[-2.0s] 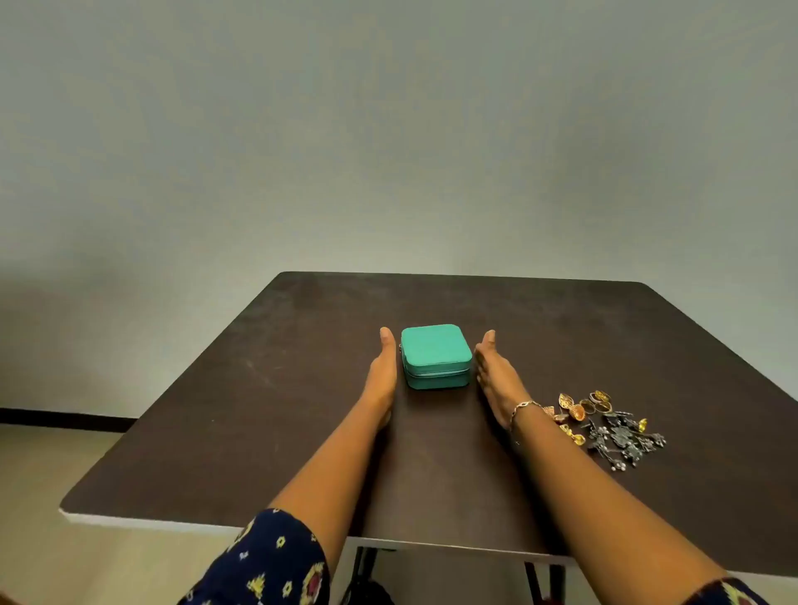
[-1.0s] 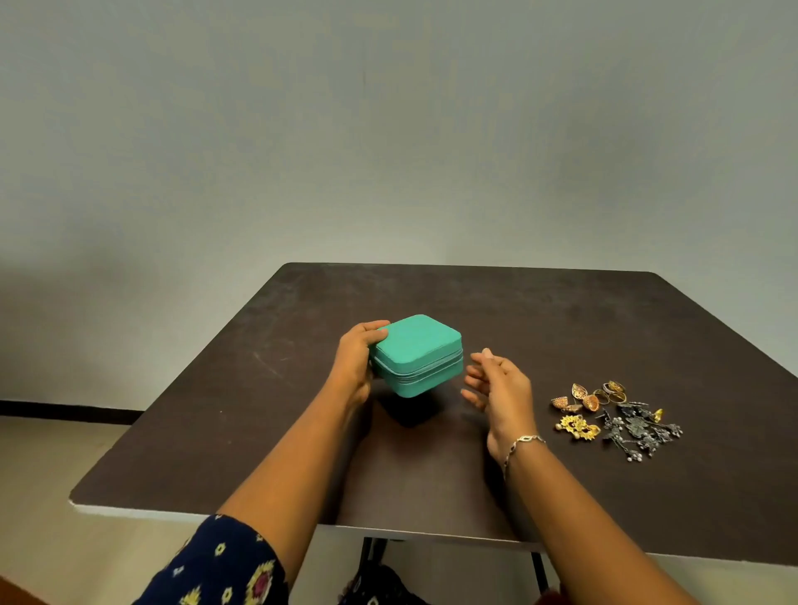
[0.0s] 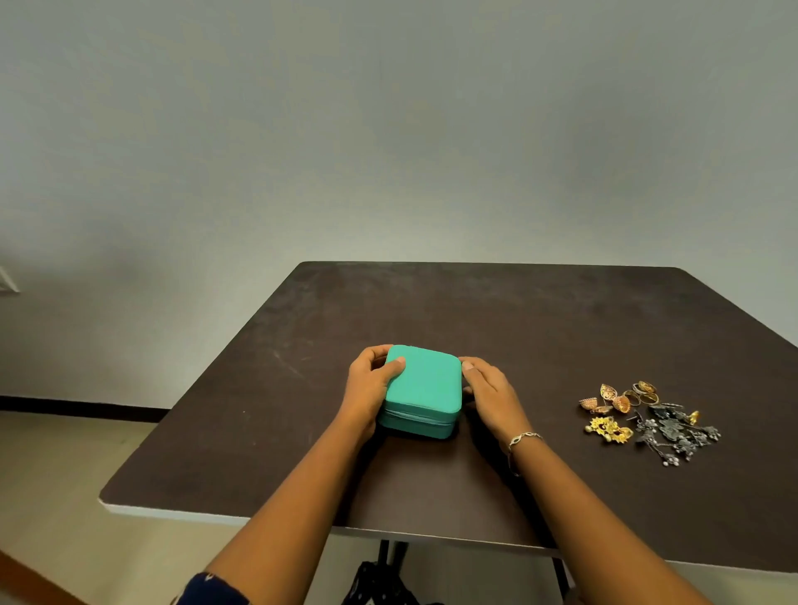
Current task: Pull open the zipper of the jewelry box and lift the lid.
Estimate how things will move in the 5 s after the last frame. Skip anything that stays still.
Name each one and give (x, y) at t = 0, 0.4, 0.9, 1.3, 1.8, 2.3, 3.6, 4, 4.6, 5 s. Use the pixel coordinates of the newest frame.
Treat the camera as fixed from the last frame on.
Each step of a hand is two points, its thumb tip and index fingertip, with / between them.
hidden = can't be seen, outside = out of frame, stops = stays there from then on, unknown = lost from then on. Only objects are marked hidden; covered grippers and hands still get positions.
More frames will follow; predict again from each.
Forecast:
left hand: (400, 359)/(398, 349) (398, 361)/(396, 355) (425, 399)/(399, 352) (427, 405)/(400, 352) (427, 403)/(398, 353) (431, 407)/(398, 356) (422, 395)/(385, 349) (423, 410)/(400, 428) (455, 450)/(425, 454) (445, 437)/(429, 444)
right hand: (464, 363)/(446, 363) (468, 384)/(444, 353) (462, 376)/(432, 360) (452, 370)/(425, 362) (454, 364)/(451, 365) (472, 372)/(470, 374) (476, 391)/(473, 408) (456, 355)/(455, 351) (435, 374)/(445, 351) (434, 373)/(443, 349)

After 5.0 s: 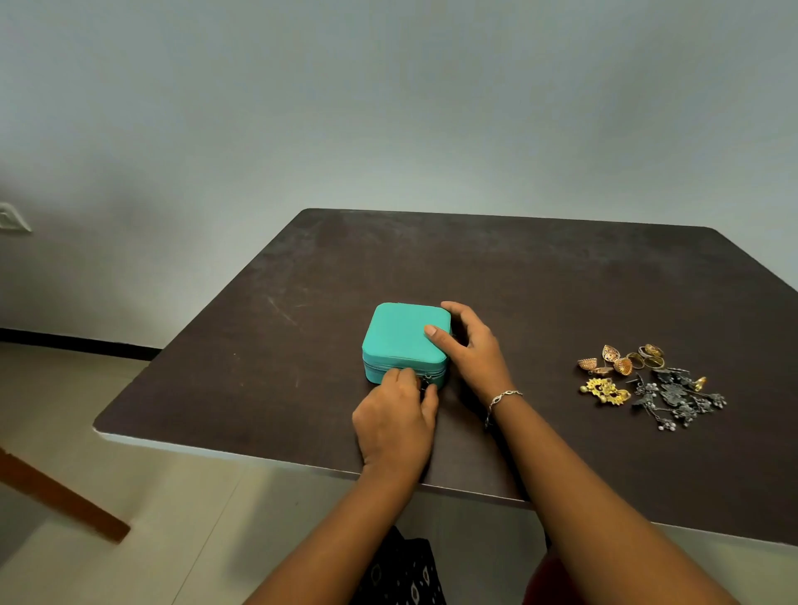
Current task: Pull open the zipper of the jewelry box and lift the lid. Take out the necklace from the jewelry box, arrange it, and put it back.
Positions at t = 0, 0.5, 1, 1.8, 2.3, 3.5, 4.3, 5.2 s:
left hand: (433, 389)/(416, 395) (405, 376)/(399, 389) (351, 368)/(346, 382) (353, 320)/(348, 328) (370, 310)/(369, 312) (410, 381)/(382, 302) (412, 387)/(387, 304) (407, 351)/(393, 301)
right hand: (426, 325)/(439, 301) (427, 327)/(439, 302) (427, 329)/(437, 302) (427, 332)/(434, 303) (426, 334)/(433, 305) (412, 383)/(422, 315) (438, 268)/(432, 289) (449, 289)/(448, 279)

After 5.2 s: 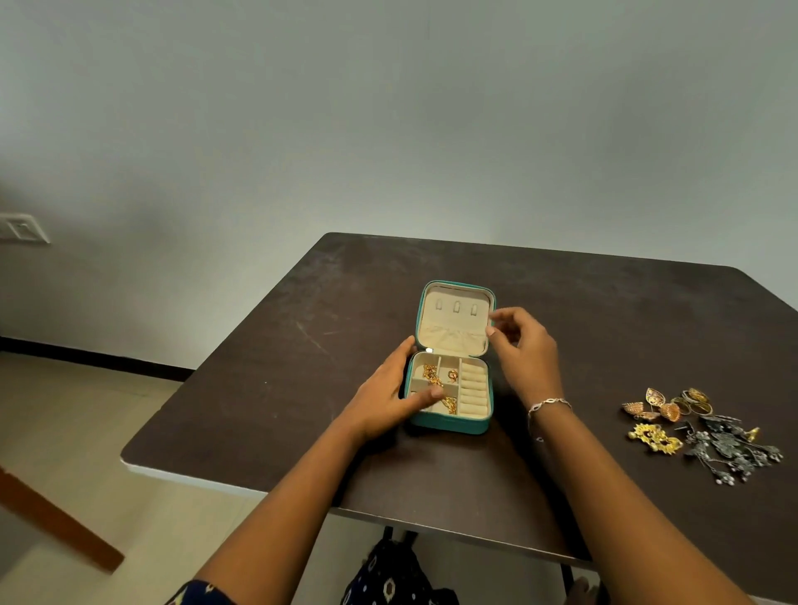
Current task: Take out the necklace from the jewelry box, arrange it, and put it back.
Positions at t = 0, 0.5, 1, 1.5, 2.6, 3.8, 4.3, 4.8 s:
gold necklace with pearl pendant: (436, 383) (439, 385) (438, 382) (441, 366) (468, 322) (469, 306) (516, 315) (552, 322)
left hand: (456, 391)/(438, 336) (411, 360)/(407, 330) (414, 360)/(417, 333) (412, 360)/(418, 334) (440, 298)/(445, 300) (381, 239)/(388, 235) (410, 325)/(418, 315) (486, 390)/(488, 389)
right hand: (490, 325)/(489, 314) (439, 378)/(439, 369) (442, 376)/(436, 373) (455, 351)/(450, 354) (470, 299)/(460, 303) (543, 343)/(539, 343) (619, 313)/(597, 292) (604, 244)/(595, 241)

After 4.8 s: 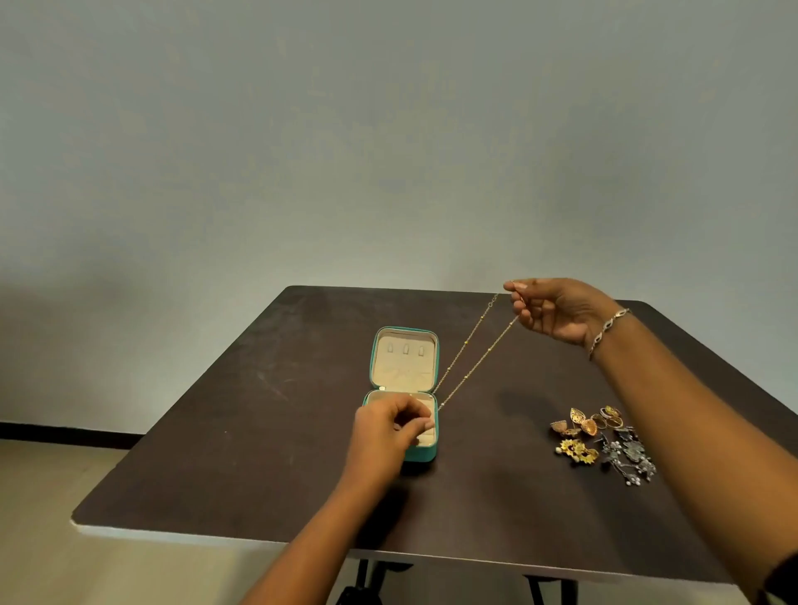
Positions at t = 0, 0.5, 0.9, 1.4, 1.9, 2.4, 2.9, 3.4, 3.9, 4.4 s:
gold necklace with pearl pendant: (471, 353) (484, 370) (485, 386) (479, 399) (479, 405) stops
left hand: (428, 418)/(430, 416) (474, 444)/(466, 449) (485, 481)/(479, 476) (481, 498)/(483, 481) (492, 468)/(483, 478) (481, 443)/(480, 440) (360, 404)/(369, 396) (365, 417)/(376, 397) stops
right hand: (514, 288)/(506, 286) (500, 292)/(489, 286) (490, 321)/(480, 316) (473, 354)/(462, 352) (467, 363)/(460, 358) (465, 346)/(463, 346) (405, 410)/(401, 407) (396, 413)/(405, 406) (397, 408)/(402, 409) (398, 408)/(398, 415)

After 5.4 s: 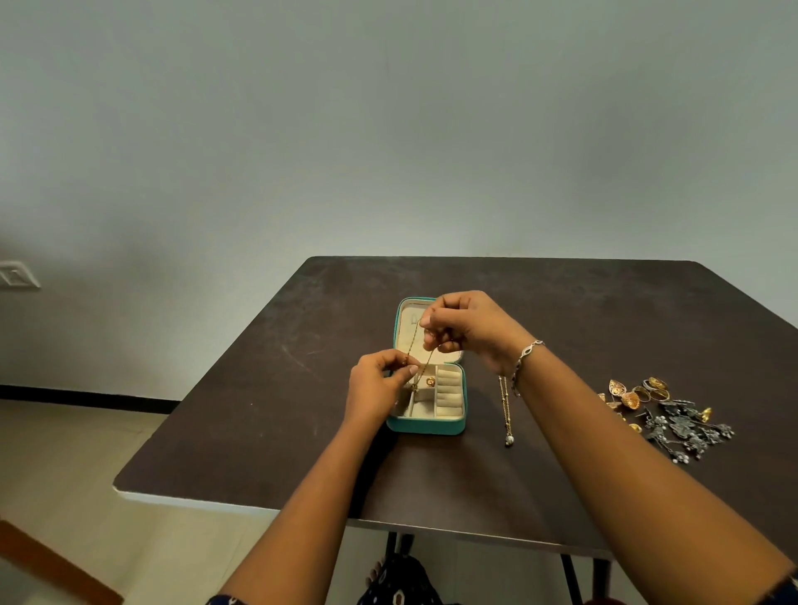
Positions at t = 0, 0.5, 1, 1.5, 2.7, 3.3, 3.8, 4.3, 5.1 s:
gold twisted chain necklace: (418, 357) (427, 347) (435, 329) (451, 351) (483, 339) (542, 345) (576, 360) (560, 367) (546, 374)
left hand: (413, 366)/(419, 364) (412, 357)/(418, 354) (402, 346)/(408, 346) (383, 329)/(390, 326) (388, 341)/(390, 338) (462, 391)/(469, 384) (538, 436)/(534, 438) (548, 451)/(550, 456) (550, 465)/(550, 461)
right hand: (421, 323)/(425, 327) (442, 283)/(444, 289) (470, 286)/(470, 290) (502, 317)/(500, 320) (566, 316)/(569, 308) (595, 281)/(597, 272) (576, 288)/(577, 278) (542, 314)/(539, 308) (520, 336)/(516, 334)

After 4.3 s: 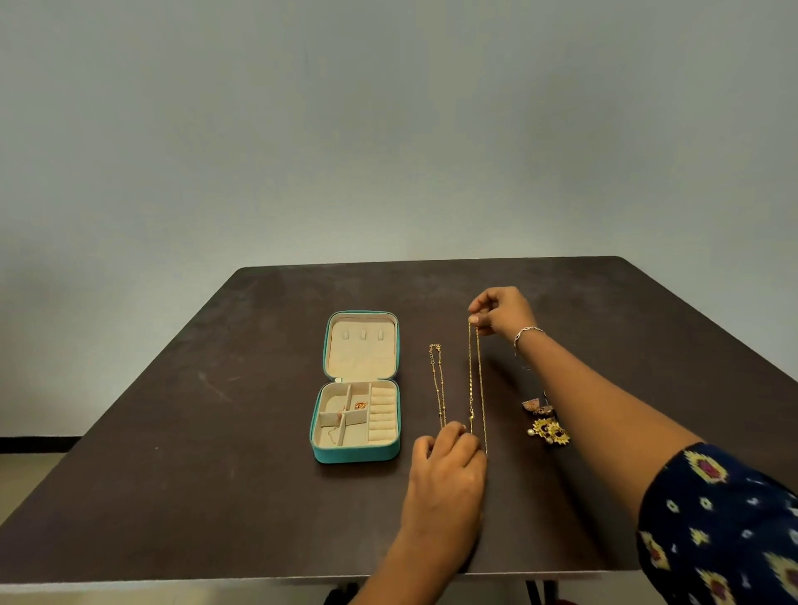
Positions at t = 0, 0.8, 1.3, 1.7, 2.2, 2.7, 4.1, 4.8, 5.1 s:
gold twisted chain necklace: (478, 389) (466, 398) (445, 432) stops
thin rose-gold pendant necklace: (360, 405) (360, 405) (360, 405) (360, 405) (358, 404) (355, 403) (344, 304) (388, 282) (405, 298)
left hand: (482, 469)/(485, 472) (486, 482)/(486, 476) (455, 449)/(465, 430) (308, 402)/(317, 394) (318, 416)/(330, 405) (317, 415)/(330, 410) (325, 347)/(330, 344) (308, 328)/(314, 325) (306, 287)/(310, 286)
right hand: (477, 319)/(473, 314) (458, 343)/(453, 341) (423, 337)/(421, 335) (363, 373)/(352, 374) (356, 390)/(354, 383) (359, 390)/(356, 392) (357, 232)/(352, 230) (473, 213)/(457, 205) (506, 293)/(502, 289)

